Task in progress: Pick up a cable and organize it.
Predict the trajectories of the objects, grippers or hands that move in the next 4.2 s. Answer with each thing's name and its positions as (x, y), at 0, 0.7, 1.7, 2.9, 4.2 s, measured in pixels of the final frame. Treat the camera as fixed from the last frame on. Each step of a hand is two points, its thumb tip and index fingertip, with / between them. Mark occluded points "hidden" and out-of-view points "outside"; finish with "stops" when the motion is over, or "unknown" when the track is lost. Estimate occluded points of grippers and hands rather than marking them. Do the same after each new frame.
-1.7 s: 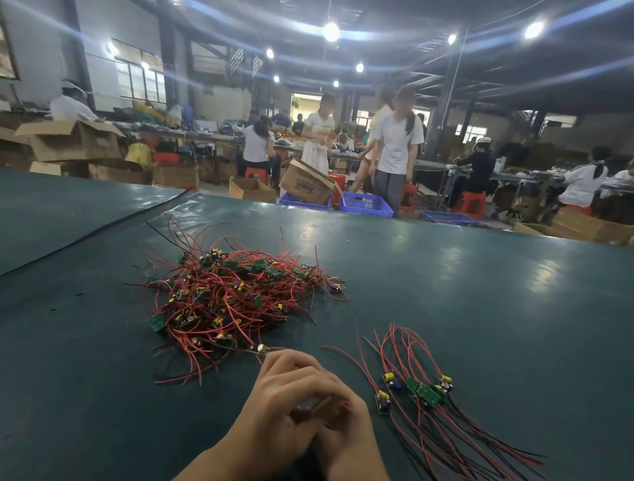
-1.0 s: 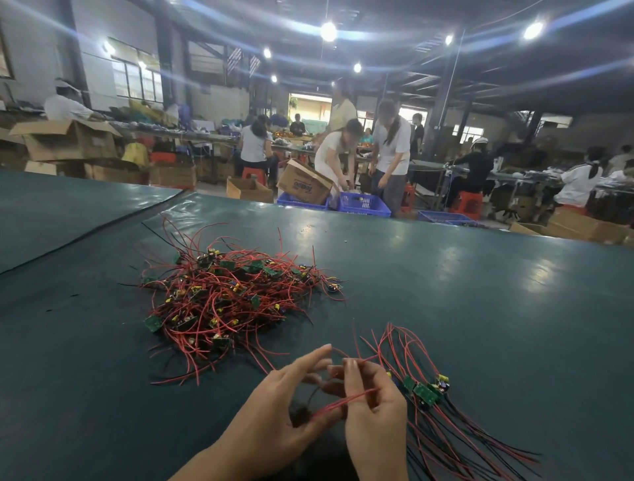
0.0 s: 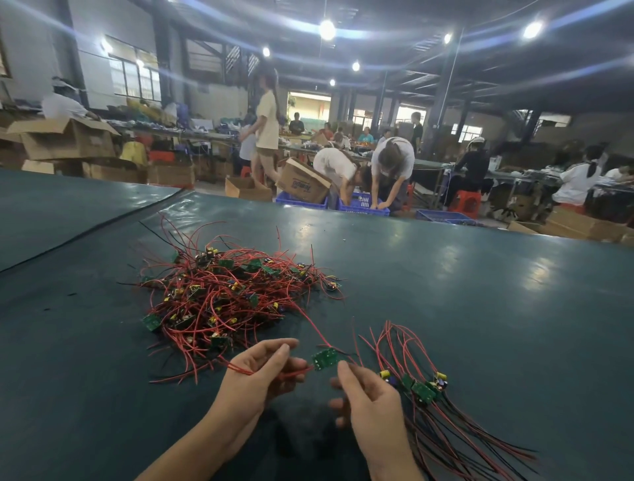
small circuit board with red and black wires: (325, 359) (327, 397) (308, 380) (313, 373) (309, 371)
left hand: (288, 350)/(299, 347) (294, 349)/(311, 358) (309, 355)/(318, 375) (325, 368)/(324, 402) (327, 364)/(325, 403)
right hand: (335, 366)/(331, 368) (316, 372)/(312, 382) (322, 372)/(312, 381) (331, 364)/(316, 373) (355, 350)/(346, 356)

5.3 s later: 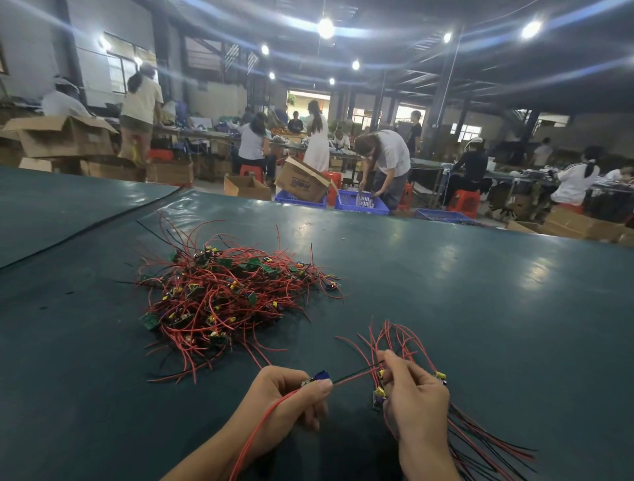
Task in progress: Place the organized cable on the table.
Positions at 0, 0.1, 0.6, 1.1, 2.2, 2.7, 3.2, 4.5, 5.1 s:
small circuit board with red and black wires: (318, 379) (316, 377) (301, 349) (282, 350) (317, 379) (322, 379) (322, 382) (323, 387) (315, 380)
left hand: (333, 382)/(324, 415) (331, 382)/(321, 413) (301, 345)/(314, 367) (276, 322)/(293, 360) (327, 396)/(326, 396) (325, 369)/(315, 404) (328, 377)/(317, 411) (334, 386)/(322, 421) (324, 376)/(307, 412)
right hand: (382, 352)/(373, 371) (392, 351)/(382, 365) (396, 341)/(383, 350) (392, 340)/(349, 354) (324, 367)/(311, 367) (324, 367)/(315, 366) (339, 359)/(329, 361) (329, 366)/(318, 372) (393, 338)/(373, 344)

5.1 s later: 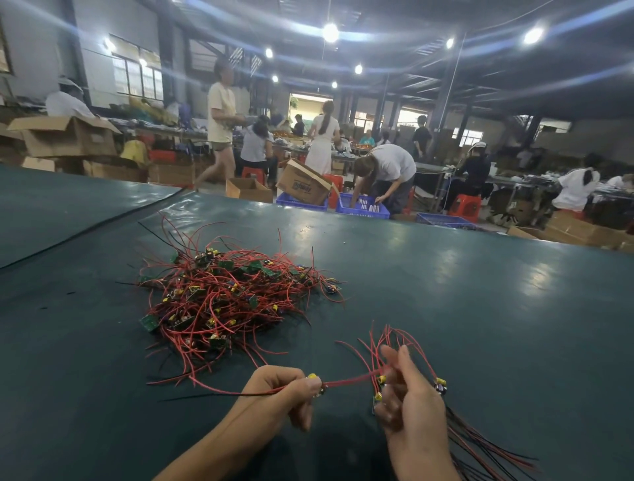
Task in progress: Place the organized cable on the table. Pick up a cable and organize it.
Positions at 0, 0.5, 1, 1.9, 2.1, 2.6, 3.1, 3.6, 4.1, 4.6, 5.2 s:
small circuit board with red and black wires: (316, 385) (326, 377) (375, 357) (410, 386) (409, 389) (407, 396) (404, 404) stops
small circuit board with red and black wires: hidden hidden hidden hidden (216, 340) (247, 340) (318, 380) (321, 376) (321, 386) (320, 392) (322, 392)
left hand: (324, 381)/(307, 417) (308, 353)/(323, 410) (320, 355)/(328, 418) (241, 352)/(236, 315) (228, 344)/(225, 321) (270, 351)/(268, 332) (322, 387)/(327, 346) (305, 355)/(307, 380) (310, 369)/(309, 379) (311, 369)/(308, 383) (331, 383)/(326, 416)
right hand: (394, 344)/(374, 349) (334, 362)/(318, 361) (362, 352)/(357, 357) (390, 370)/(402, 344) (384, 369)/(396, 344) (335, 379)/(336, 361) (322, 369)/(298, 374) (329, 374)/(317, 373) (330, 382)/(326, 365) (332, 374)/(329, 369) (341, 369)/(335, 378)

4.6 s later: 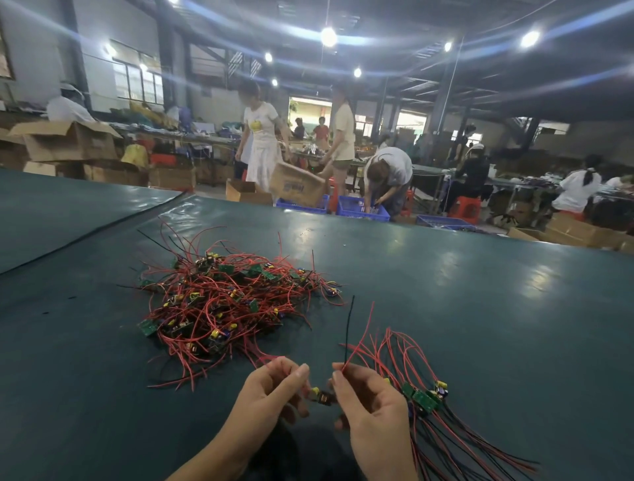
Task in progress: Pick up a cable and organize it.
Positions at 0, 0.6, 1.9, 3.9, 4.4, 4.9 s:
small circuit board with red and black wires: (319, 396) (321, 396) (319, 405) (318, 381) (318, 389) (319, 388)
left hand: (310, 373)/(308, 387) (330, 387)/(325, 420) (330, 401)/(319, 429) (327, 373)/(322, 411) (329, 385)/(315, 420) (329, 380)/(321, 418)
right hand: (331, 378)/(329, 373) (340, 373)/(334, 382) (361, 360)/(346, 363) (316, 384)/(303, 380) (401, 351)/(387, 352) (327, 369)/(310, 378)

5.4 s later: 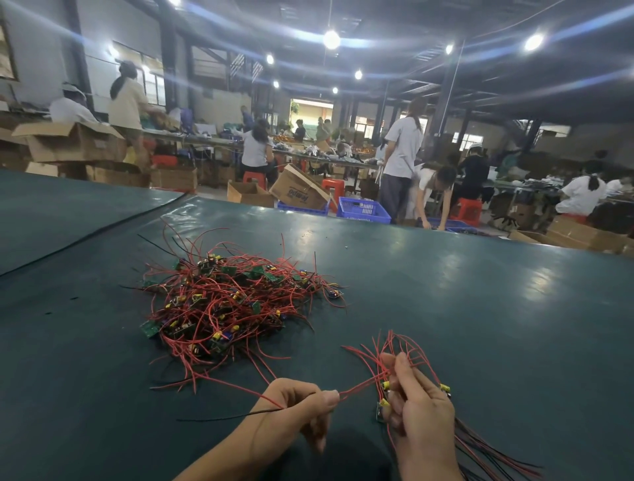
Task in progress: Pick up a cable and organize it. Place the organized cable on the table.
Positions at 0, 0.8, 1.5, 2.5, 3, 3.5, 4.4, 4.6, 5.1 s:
small circuit board with red and black wires: (330, 399) (334, 393) (375, 379) hidden hidden hidden hidden hidden hidden
small circuit board with red and black wires: hidden hidden hidden hidden (228, 345) (319, 389) (311, 367) (322, 377) (314, 394)
left hand: (344, 394)/(330, 430) (304, 354)/(320, 421) (298, 347)/(315, 396) (253, 365)/(246, 337) (236, 368)/(237, 359) (322, 389)/(321, 386) (304, 360)/(308, 351) (312, 369)/(317, 364) (319, 373)/(334, 394)
right hand: (393, 354)/(376, 358) (361, 360)/(323, 386) (381, 351)/(367, 409) (423, 367)/(382, 363) (416, 366)/(377, 364) (330, 373)/(321, 378) (328, 370)/(303, 397) (343, 367)/(318, 381) (307, 398)/(313, 384)

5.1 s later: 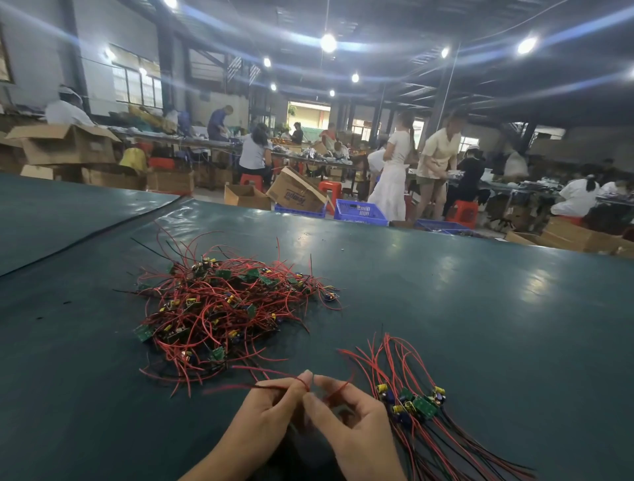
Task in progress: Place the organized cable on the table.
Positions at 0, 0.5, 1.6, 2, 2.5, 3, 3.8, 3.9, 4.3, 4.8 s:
small circuit board with red and black wires: (306, 399) (309, 398) (327, 400) (319, 401) (326, 400) (318, 393) (308, 363) (297, 358) (289, 370) (308, 390)
left hand: (312, 377)/(326, 399) (311, 373)/(336, 390) (330, 388)/(325, 421) (333, 400)/(323, 413) (330, 392)/(318, 415) (328, 395)/(315, 412) (305, 366)/(312, 373) (291, 353)/(303, 359) (288, 340)/(305, 384) (316, 378)/(330, 408)
right hand: (300, 402)/(305, 388) (306, 397)/(305, 403) (337, 378)/(318, 391) (327, 377)/(308, 402) (385, 358)/(357, 372) (322, 379)/(301, 401) (390, 357)/(365, 363) (392, 354)/(356, 367) (370, 362)/(322, 383) (322, 380)/(309, 390)

